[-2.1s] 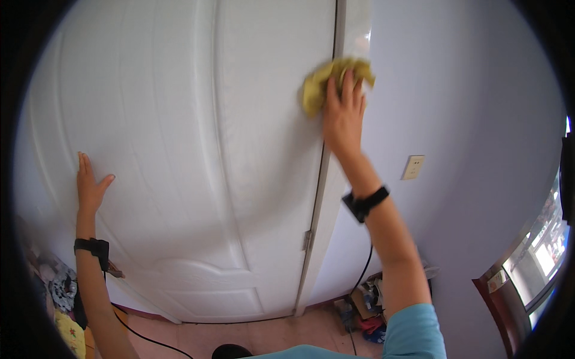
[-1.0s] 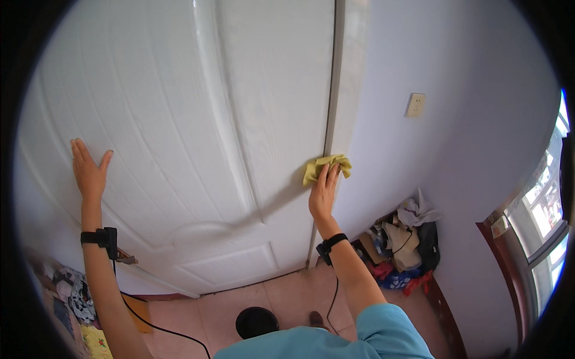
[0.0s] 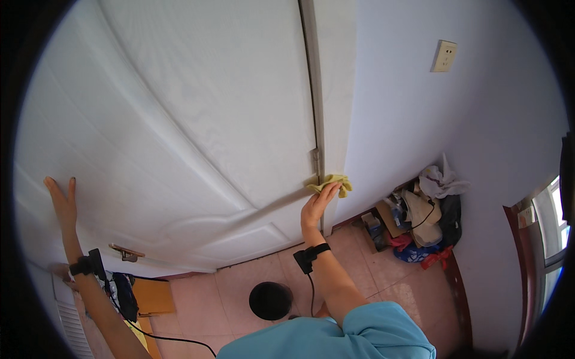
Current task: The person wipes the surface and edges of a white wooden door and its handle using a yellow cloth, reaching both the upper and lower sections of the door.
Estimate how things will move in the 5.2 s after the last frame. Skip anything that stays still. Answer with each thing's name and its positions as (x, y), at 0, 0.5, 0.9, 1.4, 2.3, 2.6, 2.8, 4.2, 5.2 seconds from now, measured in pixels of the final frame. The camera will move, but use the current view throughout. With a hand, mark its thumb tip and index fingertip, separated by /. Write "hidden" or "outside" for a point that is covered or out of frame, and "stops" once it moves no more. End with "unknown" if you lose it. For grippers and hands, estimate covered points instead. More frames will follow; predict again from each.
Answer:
yellow cloth: (332, 185) (311, 140) (295, 160) (299, 125) (289, 99) outside (281, 27) (244, 145) (101, 77)
left hand: (68, 180)/(48, 178) (74, 173)/(51, 173) (76, 171)/(52, 171) unknown
right hand: (318, 195)/(335, 180) (298, 162)/(310, 136) (293, 175)/(293, 153) (297, 149)/(298, 121) (290, 124)/(296, 92) (278, 38)/outside (287, 65)/(287, 22) (264, 158)/(244, 143) (122, 101)/(94, 91)

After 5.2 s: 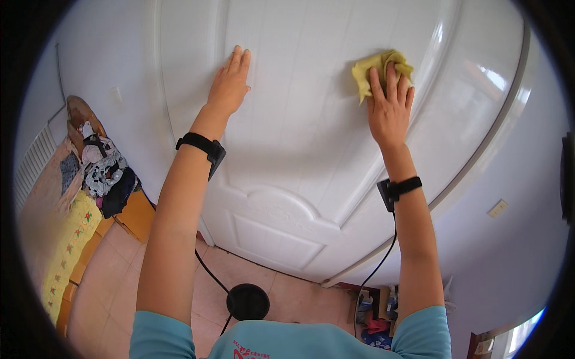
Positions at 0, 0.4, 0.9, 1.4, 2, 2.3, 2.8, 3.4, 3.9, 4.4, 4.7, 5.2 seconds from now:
yellow cloth: (381, 72) (352, 91) (295, 80) (243, 69) (241, 84) (244, 120) (259, 142) (267, 100) (213, 94) (195, 119) (201, 134) (211, 133)
left hand: (245, 84)/(246, 52) (223, 152)/(229, 131) (185, 232)/(189, 227) (156, 273)/(161, 264) (131, 260)/(138, 253) (124, 258)/(130, 252) (128, 264)/(132, 258) (118, 245)/(123, 241) (113, 223)/(118, 221) (114, 225)/(119, 222) stops
right hand: (371, 97)/(371, 72) (344, 115)/(340, 89) (294, 108)/(284, 82) (241, 92)/(231, 70) (239, 108)/(230, 84) (249, 137)/(235, 118) (266, 157)/(252, 142) (260, 118)/(256, 96) (211, 112)/(204, 92) (200, 135)/(187, 121) (206, 150)/(194, 137) (213, 149)/(204, 134)

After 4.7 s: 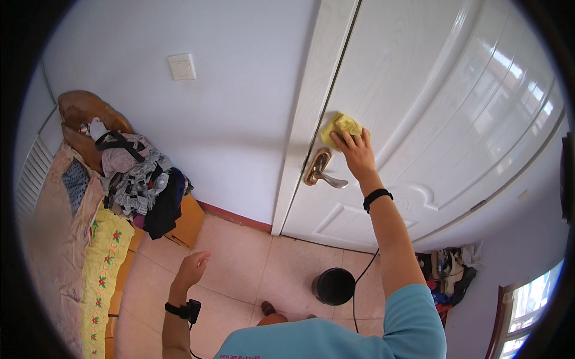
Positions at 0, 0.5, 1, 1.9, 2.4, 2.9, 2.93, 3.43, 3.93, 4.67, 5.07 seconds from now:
yellow cloth: (341, 130) (357, 130) (343, 125) (356, 154) (297, 139) (296, 179) (302, 175) (351, 161) (353, 169) (359, 173) (352, 187)
left hand: (205, 261)/(208, 255) (206, 265)/(208, 259) (242, 197)/(247, 188) (361, 80)/(384, 78) (367, 95)/(393, 84) (368, 92)/(393, 82) (367, 92)/(392, 82) (366, 83)/(381, 82) (364, 80)/(379, 82) stops
right hand: (348, 148)/(334, 132) (359, 148)/(350, 130) (348, 144)/(338, 128) (353, 171)/(353, 156) (290, 158)/(292, 140) (296, 193)/(294, 182) (302, 189)/(300, 179) (349, 168)/(350, 164) (351, 178)/(353, 172) (357, 177)/(360, 174) (350, 190)/(351, 187)

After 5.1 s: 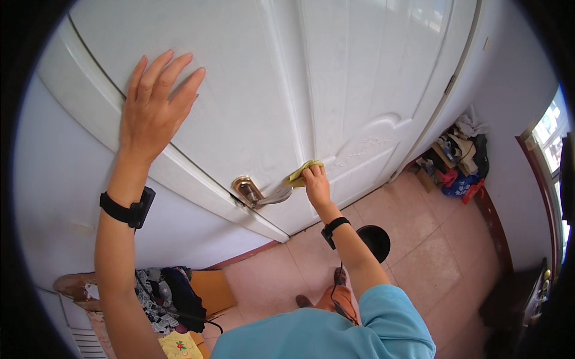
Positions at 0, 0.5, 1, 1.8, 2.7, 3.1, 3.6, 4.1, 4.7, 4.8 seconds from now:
yellow cloth: (304, 172) (297, 144) (354, 133) (343, 141) (375, 123) (323, 157) (337, 122) (337, 140) (351, 200) (362, 200)
left hand: (188, 93)/(202, 73) (178, 96)/(193, 75) (170, 98)/(181, 72) (163, 99)/(174, 72) (158, 102)/(170, 74) (163, 96)/(175, 70) (170, 93)/(184, 67) (176, 92)/(191, 62) (181, 84)/(197, 54) (184, 82)/(200, 52)
right hand: (304, 176)/(303, 173) (303, 153)/(298, 146) (356, 137)/(356, 132) (346, 146)/(344, 140) (371, 127)/(376, 122) (323, 167)/(323, 159) (336, 131)/(337, 123) (339, 144)/(338, 140) (362, 196)/(362, 191) (373, 199)/(373, 193)

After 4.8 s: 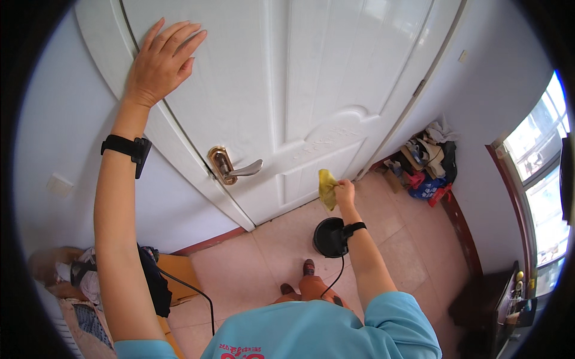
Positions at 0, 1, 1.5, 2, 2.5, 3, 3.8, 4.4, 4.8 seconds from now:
yellow cloth: (327, 188) (407, 208) (406, 205) (408, 183) (400, 168) (390, 181) (364, 211) (327, 229) (294, 181)
left hand: (185, 54)/(206, 31) (183, 69)/(179, 38) (199, 66)/(180, 41) (305, 79)/(315, 47) (358, 124)/(364, 100) (239, 177)/(233, 147) (231, 202)/(234, 180) (249, 188)/(250, 171) (243, 176)/(245, 165)
right hand: (337, 187)/(337, 182) (414, 206)/(410, 204) (413, 203)/(408, 200) (415, 180)/(411, 179) (406, 164)/(401, 162) (397, 176)/(390, 174) (371, 205)/(365, 202) (334, 226)/(331, 220) (301, 178)/(303, 171)

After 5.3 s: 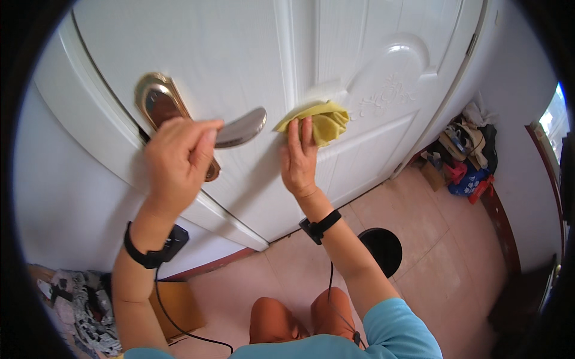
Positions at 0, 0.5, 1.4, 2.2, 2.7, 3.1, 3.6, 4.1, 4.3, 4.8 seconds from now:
yellow cloth: (316, 121) (271, 148) (346, 71) (380, 88) (338, 96) (415, 62) (320, 120) (386, 124) (348, 138) (354, 136)
left hand: (209, 130)/(214, 124) (224, 85)/(205, 110) (222, 76)/(196, 102) (220, 77)/(194, 102) (213, 78)/(190, 102) (202, 78)/(182, 104) (205, 73)/(184, 97) (209, 76)/(188, 102) (207, 73)/(187, 101) (217, 73)/(194, 98)
right hand: (285, 148)/(290, 122) (266, 171)/(255, 157) (329, 92)/(332, 69) (356, 97)/(372, 81) (313, 120)/(322, 96) (395, 60)/(411, 48) (295, 148)/(306, 121) (364, 123)/(383, 115) (319, 147)/(341, 132) (330, 144)/(348, 127)

